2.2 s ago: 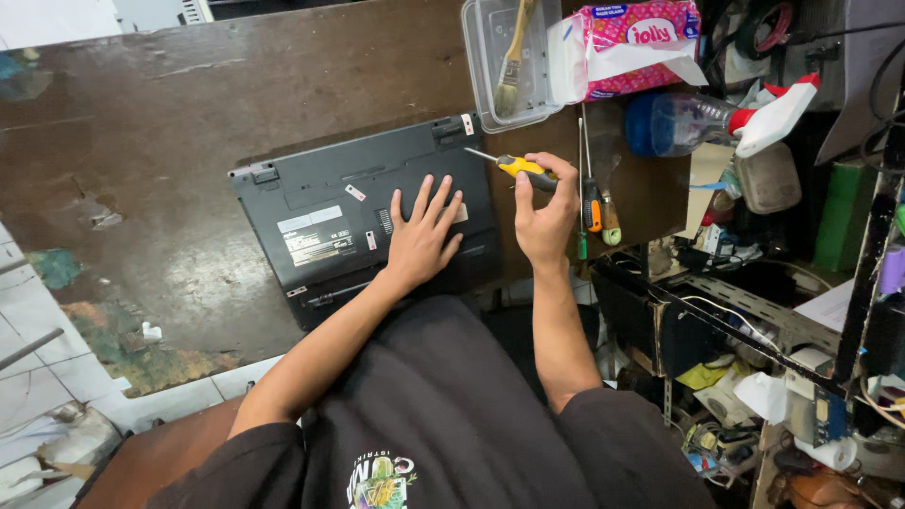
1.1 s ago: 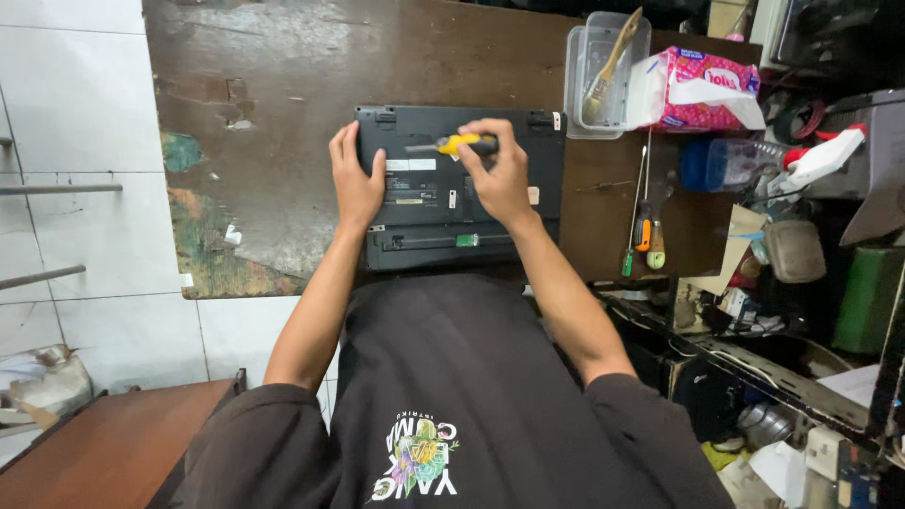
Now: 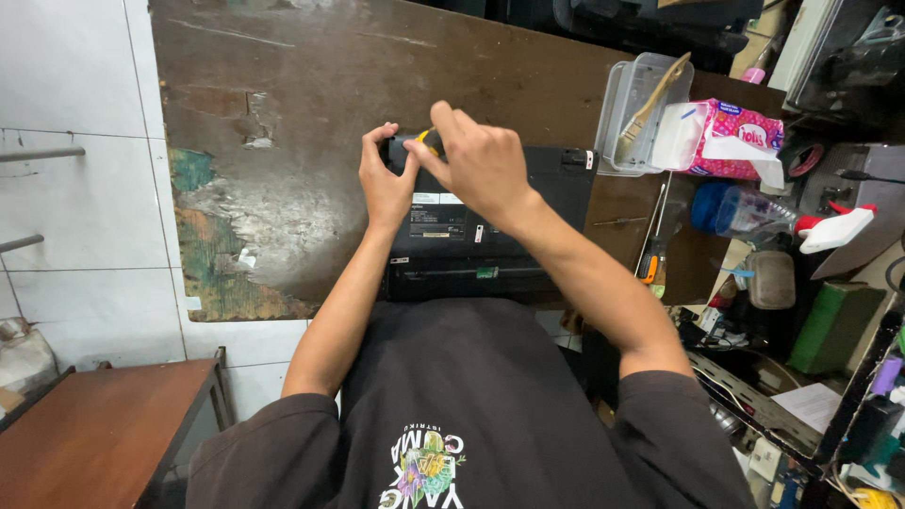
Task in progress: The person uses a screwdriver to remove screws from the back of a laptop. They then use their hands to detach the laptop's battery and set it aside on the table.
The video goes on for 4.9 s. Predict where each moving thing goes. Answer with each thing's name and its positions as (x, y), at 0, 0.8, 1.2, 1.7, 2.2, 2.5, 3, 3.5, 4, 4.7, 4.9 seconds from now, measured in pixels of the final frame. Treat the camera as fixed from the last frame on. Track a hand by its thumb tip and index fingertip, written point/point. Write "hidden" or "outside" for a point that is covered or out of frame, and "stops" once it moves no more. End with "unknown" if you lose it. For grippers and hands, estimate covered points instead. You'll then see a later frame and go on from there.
left hand: (415, 152)/(393, 134) (413, 151)/(401, 133) (404, 154)/(411, 117) (416, 137)/(417, 115) (427, 143)/(431, 117) (426, 148)/(429, 121) (429, 150)/(420, 128) (419, 147)/(435, 132) (424, 160)/(436, 129) (428, 147)/(441, 140) (426, 154)/(429, 130)
right hand: (413, 146)/(441, 135) (405, 142)/(412, 94) (411, 155)/(378, 97) (425, 138)/(432, 113) (432, 147)/(434, 116) (432, 152)/(434, 122) (406, 154)/(406, 125) (410, 145)/(393, 89) (439, 162)/(387, 113) (423, 126)/(428, 68) (423, 153)/(402, 90)

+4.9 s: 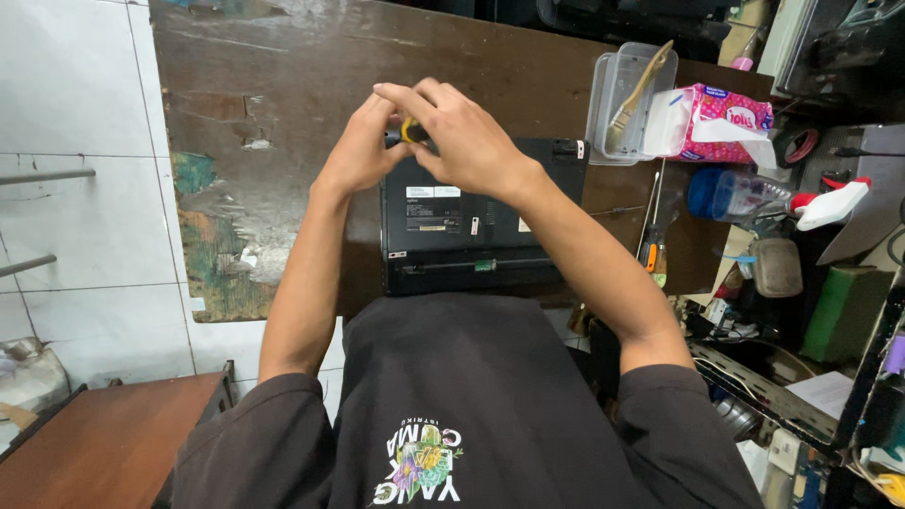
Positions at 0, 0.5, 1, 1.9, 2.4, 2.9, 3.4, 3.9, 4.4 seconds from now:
yellow and black screwdriver: (412, 130) (409, 121) (406, 144) (405, 139) (410, 126) (460, 159) (513, 240) (603, 265) (636, 304)
left hand: (414, 146)/(415, 122) (414, 139)/(386, 144) (404, 152)/(417, 137) (411, 149)/(425, 138) (420, 137)/(423, 128) (448, 173)/(459, 146) (481, 235)/(491, 227) (458, 251)/(471, 243) (513, 294)/(529, 266)
right hand: (409, 143)/(384, 81) (401, 131)/(409, 113) (410, 154)/(401, 140) (416, 161)/(376, 123) (410, 127)/(417, 119) (480, 154)/(477, 142) (519, 250)/(531, 229) (614, 258)/(613, 247) (635, 302)/(635, 293)

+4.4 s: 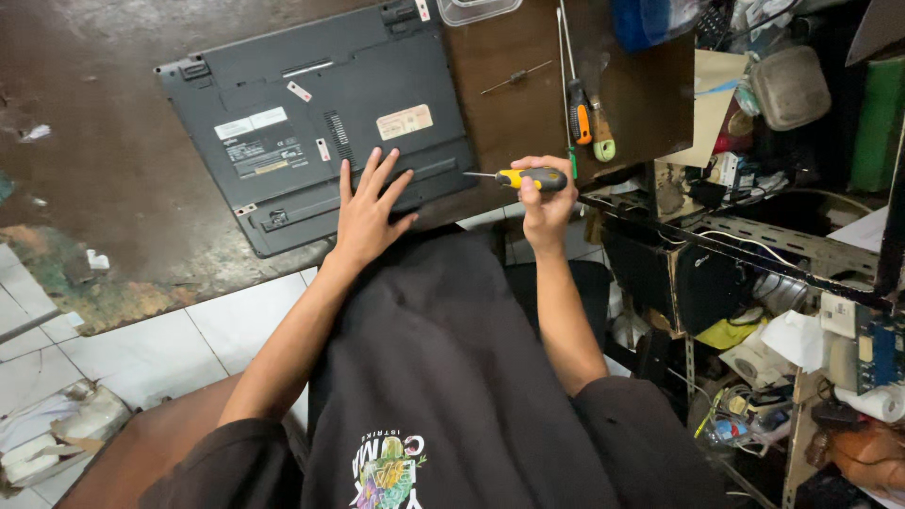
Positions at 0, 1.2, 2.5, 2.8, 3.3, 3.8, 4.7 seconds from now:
yellow and black screwdriver: (516, 178) (470, 123) (478, 119) stops
left hand: (411, 216)/(411, 177) (395, 212)/(400, 178) (290, 83)/(226, 43) (286, 84)/(226, 40) (283, 80)/(224, 39) (282, 87)/(235, 46) (286, 81)/(241, 41)
right hand: (526, 177)/(532, 167) (462, 104)/(475, 78) (239, 15)/(278, 35) (236, 6)/(279, 31) (238, 1)/(278, 27) (298, 67)/(319, 6) (286, 71)/(282, 30)

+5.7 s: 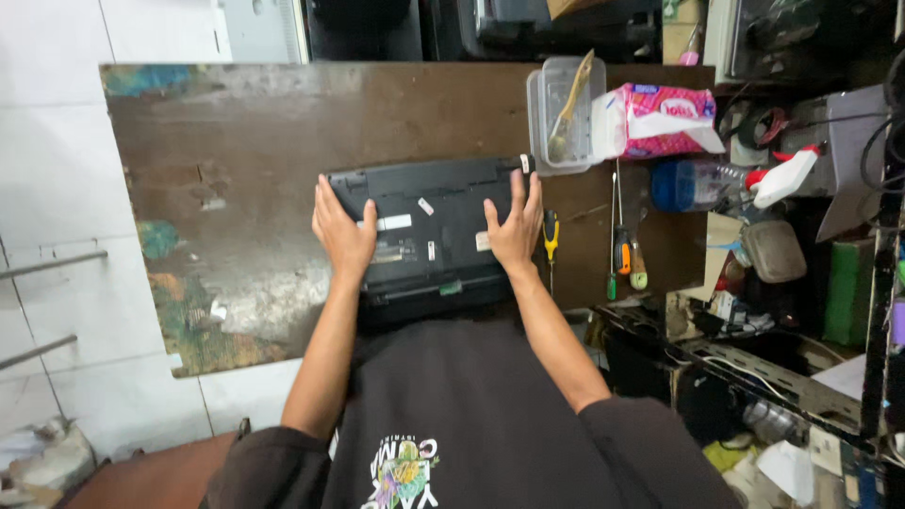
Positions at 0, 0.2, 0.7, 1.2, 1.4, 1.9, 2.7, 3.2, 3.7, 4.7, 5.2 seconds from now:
black laptop battery: (431, 175) (431, 175) (431, 175) (431, 175) (431, 175) (431, 175) (431, 175) (435, 176) (430, 154) (464, 215) (433, 214)
left hand: (373, 207)/(320, 178) (380, 219)/(355, 181) (375, 206)/(361, 188) (366, 197)/(344, 165) (364, 196)/(349, 172) (356, 198)/(348, 172) (358, 195)/(352, 171) (358, 195)/(347, 166) (358, 196)/(352, 173) (456, 268)/(436, 240) (385, 221)/(372, 198)
right hand: (487, 204)/(509, 177) (483, 205)/(506, 175) (503, 188)/(510, 175) (507, 180)/(521, 158) (505, 180)/(520, 158) (505, 179)/(519, 157) (506, 180)/(521, 157) (397, 171)/(407, 154) (390, 139)/(412, 138) (507, 192)/(456, 182) (492, 208)/(494, 200)

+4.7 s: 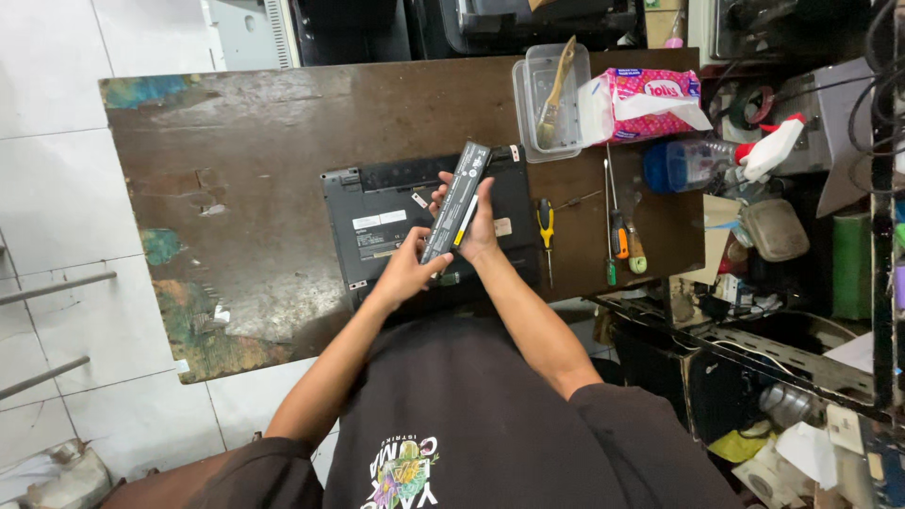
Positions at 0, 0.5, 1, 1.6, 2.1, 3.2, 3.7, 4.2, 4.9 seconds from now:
black laptop battery: (455, 205) (425, 206) (422, 202) (392, 119) (394, 96) stops
left hand: (450, 257)/(429, 231) (378, 216)/(364, 194) (367, 212)/(358, 191) (343, 123)/(331, 103) (344, 105)/(323, 87) (380, 260)/(375, 228) (402, 261)/(398, 225) stops
right hand: (496, 179)/(445, 174) (484, 198)/(485, 190) (480, 193)/(483, 184) (443, 111)/(451, 101) (448, 94)/(460, 86) (461, 237)/(480, 204) (435, 273)/(441, 236) (476, 269)/(498, 234) (500, 198)/(507, 184)

